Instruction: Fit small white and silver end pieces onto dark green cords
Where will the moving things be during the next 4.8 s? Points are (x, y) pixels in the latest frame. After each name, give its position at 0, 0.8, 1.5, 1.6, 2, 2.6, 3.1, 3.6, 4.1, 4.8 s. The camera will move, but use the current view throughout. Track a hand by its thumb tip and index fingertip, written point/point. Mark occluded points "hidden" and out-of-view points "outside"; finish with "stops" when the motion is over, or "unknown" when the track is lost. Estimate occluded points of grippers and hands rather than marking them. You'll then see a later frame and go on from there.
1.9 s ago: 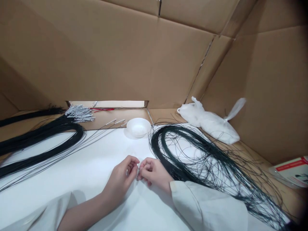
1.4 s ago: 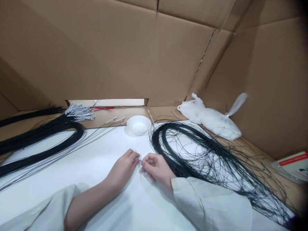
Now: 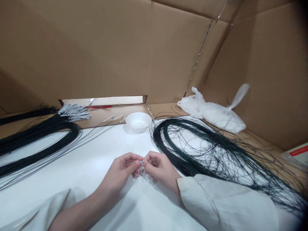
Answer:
small white end piece: hidden hidden hidden hidden hidden (135, 157) (140, 165) stops
left hand: (143, 161)/(144, 161) (142, 162)/(143, 164) (138, 165)/(141, 162) (138, 164)/(141, 161) (119, 149)/(121, 148) (134, 156)/(135, 158) (142, 165)/(142, 164) stops
right hand: (144, 164)/(145, 169) (144, 166)/(145, 169) (142, 168)/(142, 169) (144, 169)/(143, 168) (144, 163)/(144, 164) (143, 166)/(144, 167) (143, 167)/(143, 169) (142, 167)/(143, 170) (143, 167)/(143, 170) (136, 164)/(143, 171)

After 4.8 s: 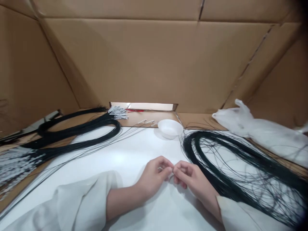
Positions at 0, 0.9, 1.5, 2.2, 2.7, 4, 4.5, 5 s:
small white end piece: hidden hidden (161, 153) (169, 167) stops
left hand: (173, 168)/(174, 170) (162, 164)/(166, 161) (160, 155)/(159, 153) (169, 168)/(171, 168) (171, 166)/(172, 170) stops

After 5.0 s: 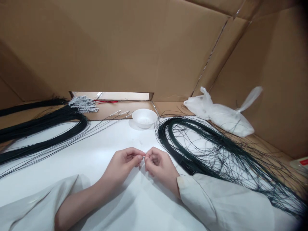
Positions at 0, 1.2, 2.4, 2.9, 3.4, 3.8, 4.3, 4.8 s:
dark green cord with white-sleeved tip: (144, 159) (145, 158) hidden (132, 161) (133, 161) (130, 157) stops
small white end piece: (143, 157) (144, 156) hidden (132, 158) (132, 159) (130, 155) stops

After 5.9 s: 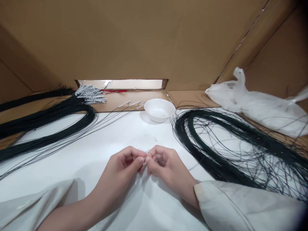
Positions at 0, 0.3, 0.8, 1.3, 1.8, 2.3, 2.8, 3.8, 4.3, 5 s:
dark green cord with white-sleeved tip: (145, 160) (145, 159) (144, 159) (157, 145) (160, 138) (147, 160) (147, 158) (148, 160) (148, 161) (146, 164)
small white end piece: hidden hidden hidden hidden (147, 134) (142, 155) (146, 157) stops
left hand: (146, 156)/(148, 161) (145, 157)/(149, 159) (143, 159)/(146, 156) (141, 148)/(144, 146) (145, 134)/(149, 136) (143, 154)/(144, 155) (147, 156)/(149, 158) stops
right hand: (145, 158)/(147, 164) (146, 158)/(148, 164) (146, 161)/(146, 162) (160, 148)/(160, 147) (160, 138)/(163, 138) (150, 159)/(151, 162) (149, 159)/(149, 162) stops

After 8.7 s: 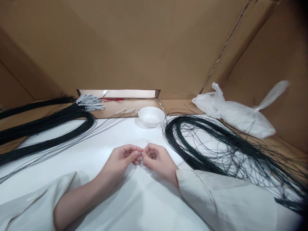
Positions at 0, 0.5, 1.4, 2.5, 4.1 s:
dark green cord with white-sleeved tip: (141, 157) (142, 156) (141, 156) (141, 156) (132, 135)
left hand: (142, 152)/(143, 153) (142, 153)/(143, 153) (142, 153)/(143, 153) (143, 151)/(139, 148) (127, 133)/(133, 137)
right hand: (143, 157)/(144, 159) (143, 157)/(144, 158) (143, 158)/(144, 159) (144, 158)/(144, 159) (126, 133)/(137, 144)

